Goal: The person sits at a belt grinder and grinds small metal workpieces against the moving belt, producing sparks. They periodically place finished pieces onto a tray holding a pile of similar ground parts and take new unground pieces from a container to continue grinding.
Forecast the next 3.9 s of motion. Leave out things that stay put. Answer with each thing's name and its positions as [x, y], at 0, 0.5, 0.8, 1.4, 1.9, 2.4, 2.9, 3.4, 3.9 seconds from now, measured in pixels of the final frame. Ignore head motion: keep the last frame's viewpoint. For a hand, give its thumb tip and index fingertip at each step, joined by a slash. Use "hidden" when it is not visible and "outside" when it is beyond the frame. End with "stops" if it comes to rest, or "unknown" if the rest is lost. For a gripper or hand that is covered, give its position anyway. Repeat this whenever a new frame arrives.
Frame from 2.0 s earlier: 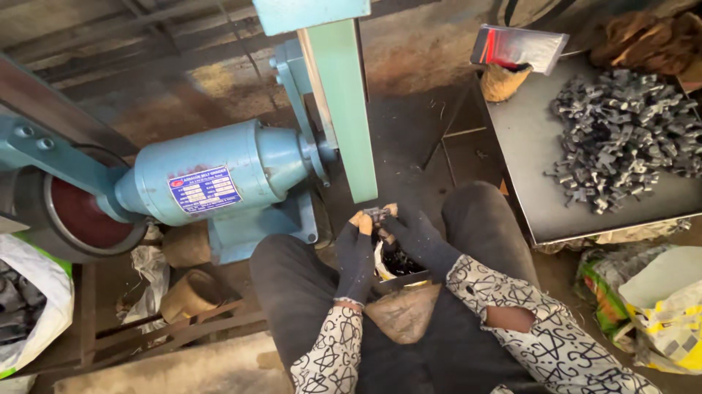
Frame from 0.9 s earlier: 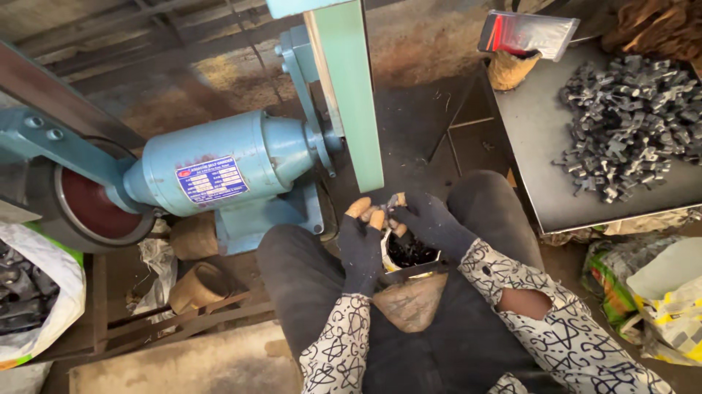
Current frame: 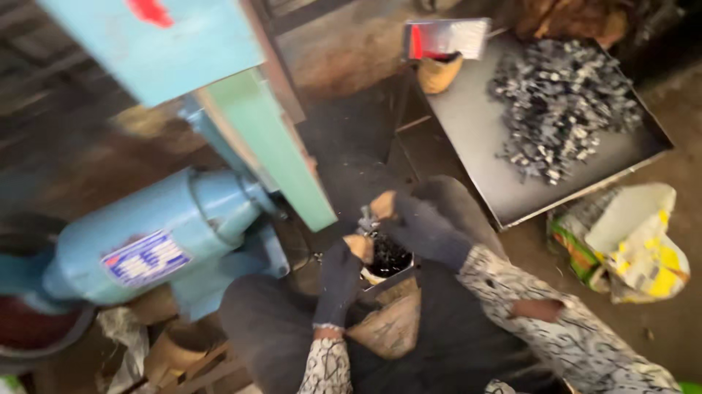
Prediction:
small metal workpiece: hidden hidden [390, 179] [348, 264] [332, 229] [336, 231] [342, 222] [341, 233] [350, 222]
left hand: [363, 243]/[366, 243] [394, 265]/[382, 256] [346, 239]/[367, 236] [339, 249]/[332, 234] [327, 241]/[328, 229] [328, 241]/[335, 232] [335, 238]/[335, 234] [337, 240]/[341, 228] [338, 232]/[340, 228]
right hand: [390, 226]/[396, 211] [491, 143]/[503, 127] [400, 166]/[402, 171] [346, 282]/[347, 285] [340, 243]/[335, 246] [342, 244]/[339, 246] [346, 231]/[344, 233] [348, 242]/[341, 243] [360, 227]/[358, 225]

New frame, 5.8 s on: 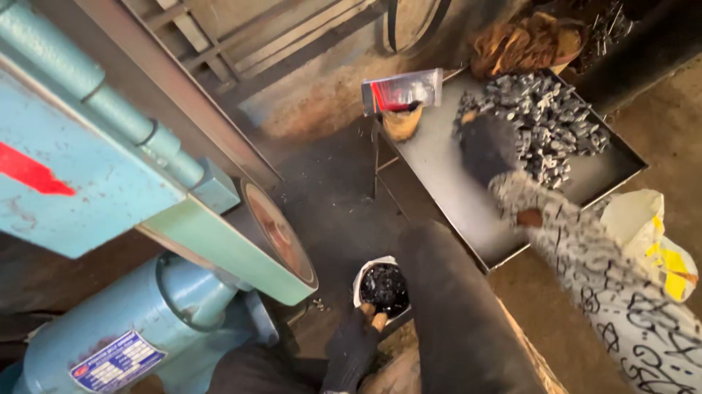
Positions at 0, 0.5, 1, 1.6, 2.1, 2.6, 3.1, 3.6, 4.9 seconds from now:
small metal workpiece: hidden hidden [332, 314] [321, 289] [326, 278] [327, 293] [328, 280] [335, 292] [359, 275]
left hand: [382, 315]/[370, 308] [335, 295]/[353, 290] [315, 306]/[322, 293] [313, 296]/[322, 290] [324, 297]/[327, 298] [323, 300]/[326, 286] [318, 291]/[321, 284] [323, 298]/[326, 291] [359, 305]/[359, 304]
right hand: [465, 139]/[467, 128] [370, 252]/[365, 251] [327, 327]/[330, 335] [327, 301]/[328, 302] [333, 286]/[330, 285] [336, 304]/[329, 303] [335, 283]/[339, 284] [343, 300]/[340, 286] [399, 245]/[394, 226]

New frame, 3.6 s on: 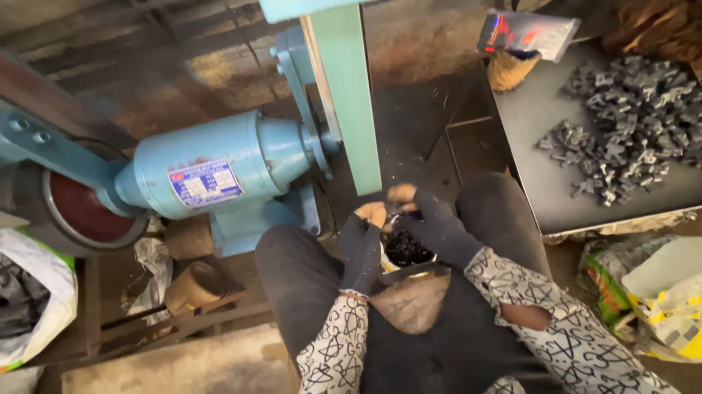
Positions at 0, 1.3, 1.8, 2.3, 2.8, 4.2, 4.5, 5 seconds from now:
small metal workpiece: [392, 210] [414, 207] hidden hidden hidden hidden hidden hidden
small metal workpiece: hidden hidden hidden [377, 231] [374, 201] [380, 205] [381, 200] [395, 202]
left hand: [378, 211]/[381, 208] [406, 231]/[404, 233] [399, 214]/[415, 215] [371, 217]/[378, 212] [368, 208]/[376, 205] [375, 210]/[385, 204] [371, 203]/[377, 205] [380, 206]/[384, 204]
right hand: [398, 217]/[398, 205] [467, 188]/[469, 170] [450, 188]/[435, 174] [374, 246]/[374, 253] [378, 218]/[378, 224] [388, 215]/[378, 214] [389, 205]/[389, 204] [407, 209]/[401, 197]

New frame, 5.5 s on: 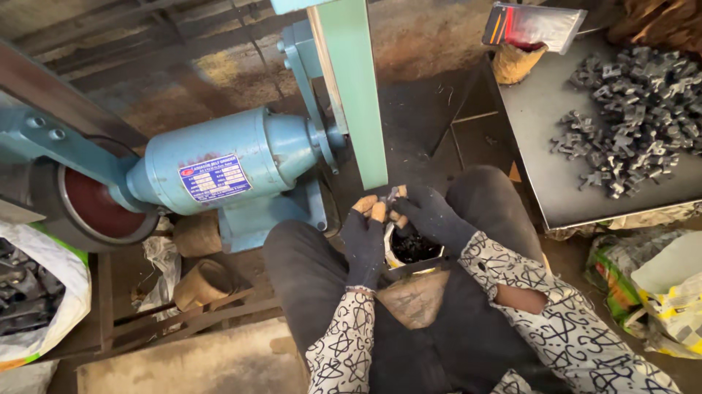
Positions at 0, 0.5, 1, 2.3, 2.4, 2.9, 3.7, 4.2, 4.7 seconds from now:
small metal workpiece: hidden hidden hidden [385, 198] [385, 199] [394, 194] [389, 199] [398, 194] [398, 205]
left hand: [381, 206]/[381, 201] [385, 201]/[387, 200] [424, 247]/[415, 249] [375, 204]/[380, 204] [376, 203]/[381, 202] [381, 207]/[382, 206] [379, 202]/[386, 195] [388, 197]/[387, 194] [386, 213]/[382, 202]
right hand: [394, 202]/[391, 208] [405, 187]/[398, 188] [534, 126]/[547, 124] [386, 212]/[382, 210] [386, 212]/[386, 220] [393, 205]/[388, 208] [397, 203]/[391, 209] [408, 199]/[405, 197] [402, 211]/[401, 216]

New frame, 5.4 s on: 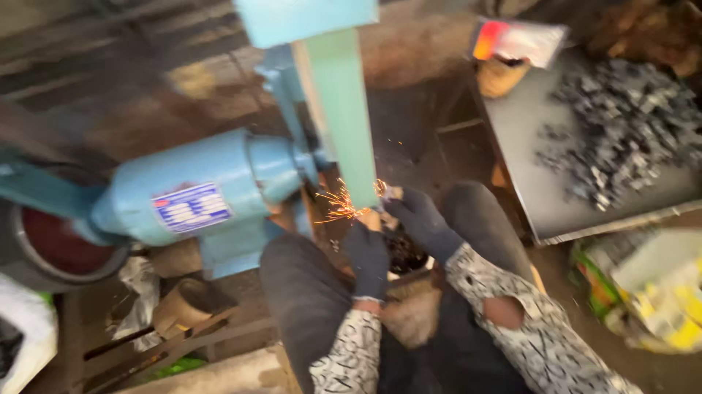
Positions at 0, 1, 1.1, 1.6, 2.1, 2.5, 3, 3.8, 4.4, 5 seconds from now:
small metal workpiece: hidden [365, 232] [370, 235] [372, 214] [376, 215] [379, 210] [376, 222] [388, 208] [373, 210] [383, 201]
left hand: [375, 221]/[373, 219] [346, 232]/[350, 220] [355, 234]/[360, 220] [363, 221]/[371, 219] [370, 225]/[372, 219] [372, 225]/[371, 237] [368, 229]/[372, 221] [379, 216]/[381, 214] [367, 218]/[371, 215] [375, 217]/[377, 219]
right hand: [389, 205]/[386, 207] [387, 237]/[378, 243] [376, 243]/[373, 248] [374, 227]/[373, 226] [382, 226]/[380, 224] [383, 220]/[379, 220] [381, 230]/[375, 234] [398, 219]/[398, 215] [384, 214]/[382, 212] [386, 200]/[384, 202]

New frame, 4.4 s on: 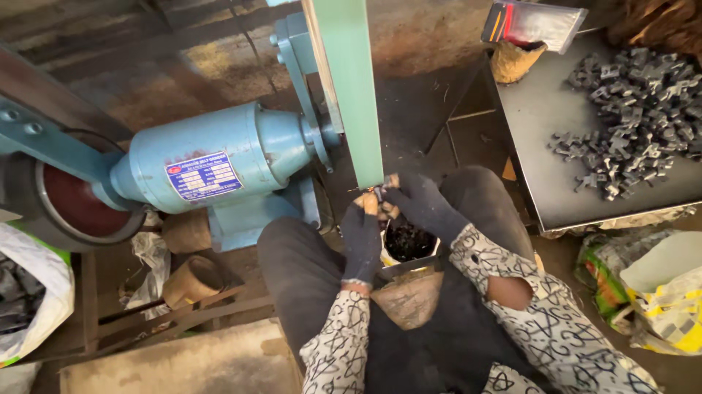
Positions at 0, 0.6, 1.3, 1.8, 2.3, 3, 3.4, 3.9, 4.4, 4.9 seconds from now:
small metal workpiece: hidden hidden hidden [372, 223] [377, 195] [385, 191] [388, 192] [380, 192] [395, 192] [387, 205]
left hand: [374, 199]/[377, 197] [381, 199]/[383, 202] [420, 235]/[414, 232] [356, 213]/[358, 203] [372, 201]/[379, 200] [379, 203]/[384, 208] [384, 207]/[384, 202] [372, 196]/[380, 193] [385, 199]/[381, 196] [379, 213]/[373, 201]
right hand: [390, 195]/[388, 194] [393, 182]/[391, 185] [528, 129]/[536, 127] [376, 241]/[372, 234] [380, 210]/[377, 209] [390, 202]/[382, 198] [395, 204]/[390, 196] [389, 198]/[384, 203] [404, 201]/[401, 201] [394, 210]/[393, 211]

